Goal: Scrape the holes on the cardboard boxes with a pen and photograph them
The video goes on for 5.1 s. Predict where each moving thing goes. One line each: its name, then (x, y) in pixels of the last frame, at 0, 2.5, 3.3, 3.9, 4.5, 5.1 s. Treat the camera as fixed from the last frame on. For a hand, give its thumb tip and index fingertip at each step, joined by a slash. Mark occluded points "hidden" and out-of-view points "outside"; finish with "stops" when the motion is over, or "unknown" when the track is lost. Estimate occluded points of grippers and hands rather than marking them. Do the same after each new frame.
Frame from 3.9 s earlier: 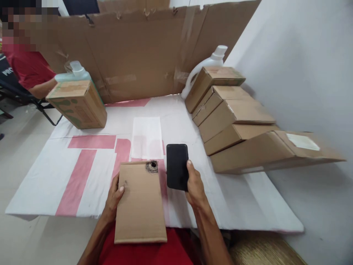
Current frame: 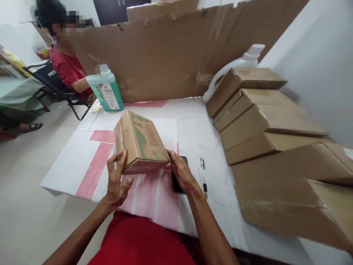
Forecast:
green-printed coconut cardboard box: (141, 144) hidden (159, 196) (159, 194) (157, 201) (157, 196)
black and white pen: (204, 178) (204, 178) (204, 178) (211, 171) (161, 150) (197, 137)
right hand: (170, 150)/(159, 150) (202, 182)/(208, 186) (145, 151)/(147, 153) (204, 174)/(208, 182) (143, 152)/(144, 154) (191, 150)/(194, 156)

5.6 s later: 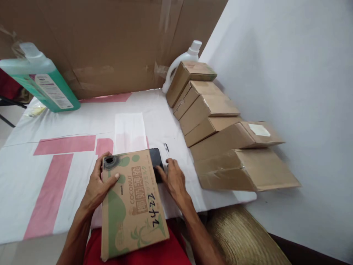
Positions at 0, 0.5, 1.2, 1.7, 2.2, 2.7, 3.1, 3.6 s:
green-printed coconut cardboard box: (133, 202) (134, 201) (132, 219) (134, 209) (136, 200) (133, 202) (137, 199) (112, 176)
black smartphone: (157, 163) (155, 161) (117, 183) (100, 194) (158, 159) (158, 162) stops
right hand: (162, 166)/(165, 164) (153, 165)/(153, 170) (133, 163)/(101, 187) (107, 174)/(79, 202) (169, 151)/(147, 156) (161, 159)/(159, 163) (160, 183)/(155, 171) (147, 199)/(142, 170)

